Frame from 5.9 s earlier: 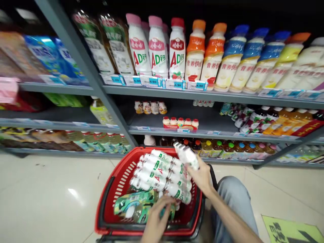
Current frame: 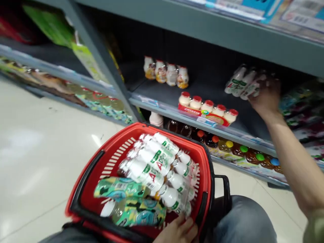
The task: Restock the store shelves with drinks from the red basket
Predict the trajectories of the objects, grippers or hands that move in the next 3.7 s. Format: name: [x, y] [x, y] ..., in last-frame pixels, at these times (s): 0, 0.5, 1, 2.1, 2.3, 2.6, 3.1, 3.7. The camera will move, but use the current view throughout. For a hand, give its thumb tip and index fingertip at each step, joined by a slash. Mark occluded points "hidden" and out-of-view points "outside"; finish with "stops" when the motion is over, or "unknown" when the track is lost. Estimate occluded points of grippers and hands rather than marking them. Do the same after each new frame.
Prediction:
white AD calcium milk four-pack: [256, 86] [266, 89] stops
white AD calcium milk four-pack: [180, 184] [183, 185] [185, 191] [223, 175] [279, 191] [290, 192] [266, 220] outside
right hand: [248, 89]/[250, 90] [177, 158]/[180, 149] [186, 163]/[187, 157] [221, 152]/[198, 156] [229, 151]/[218, 152] [245, 150]/[239, 154] unknown

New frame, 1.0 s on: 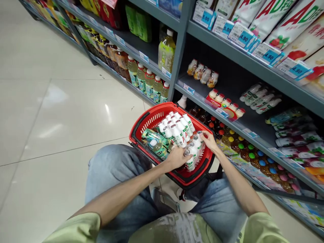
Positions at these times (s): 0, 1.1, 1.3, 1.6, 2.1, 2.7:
white AD calcium milk four-pack: [193, 151] [224, 137] [252, 146] [257, 147] [241, 148] [218, 149]
left hand: [191, 154]/[184, 155] [198, 123]/[202, 129] [211, 144]/[213, 151] [210, 142]/[213, 150] [204, 148]/[206, 119] [200, 157]/[214, 157]
right hand: [199, 133]/[199, 133] [227, 123]/[211, 126] [232, 124]/[226, 124] [241, 126]/[237, 125] unknown

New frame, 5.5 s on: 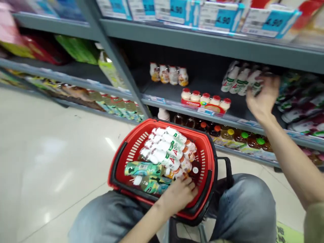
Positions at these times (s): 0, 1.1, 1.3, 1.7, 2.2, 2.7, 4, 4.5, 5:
white AD calcium milk four-pack: [163, 154] [174, 145] [185, 144] [195, 143] [193, 146] [163, 155] [160, 160] [196, 189] [184, 180]
left hand: [193, 191]/[194, 188] [177, 148]/[175, 149] [179, 147]/[180, 144] [170, 138]/[170, 133] [185, 165]/[193, 148] [157, 153]/[154, 143] [169, 171]/[158, 150] [195, 207]/[201, 205] [184, 188]/[173, 169]

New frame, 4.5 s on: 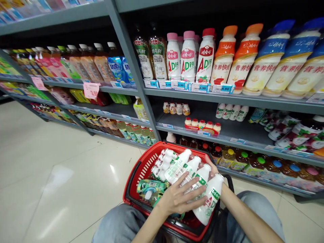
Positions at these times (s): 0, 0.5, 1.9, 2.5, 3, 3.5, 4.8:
white AD calcium milk four-pack: [195, 184] [187, 178] [243, 126] [238, 123] [237, 118] [232, 113] [232, 117]
left hand: [197, 205]/[201, 200] [188, 189]/[179, 172] [192, 205]/[196, 204] [189, 202]/[193, 196] [187, 204]/[193, 196] [186, 204]/[191, 195] [193, 211]/[195, 203]
right hand: [209, 155]/[197, 158] [197, 163]/[190, 163] [252, 123]/[257, 121] [242, 129]/[242, 112] [238, 122]/[235, 107] [233, 114]/[230, 103] [195, 146]/[195, 142]

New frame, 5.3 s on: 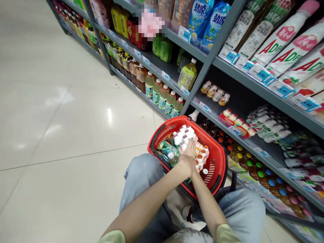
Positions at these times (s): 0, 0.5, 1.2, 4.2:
white AD calcium milk four-pack: [186, 138] [195, 138] [213, 146] [221, 158]
right hand: [180, 148]/[187, 138] [195, 144]/[195, 141] [230, 145]/[225, 145] unknown

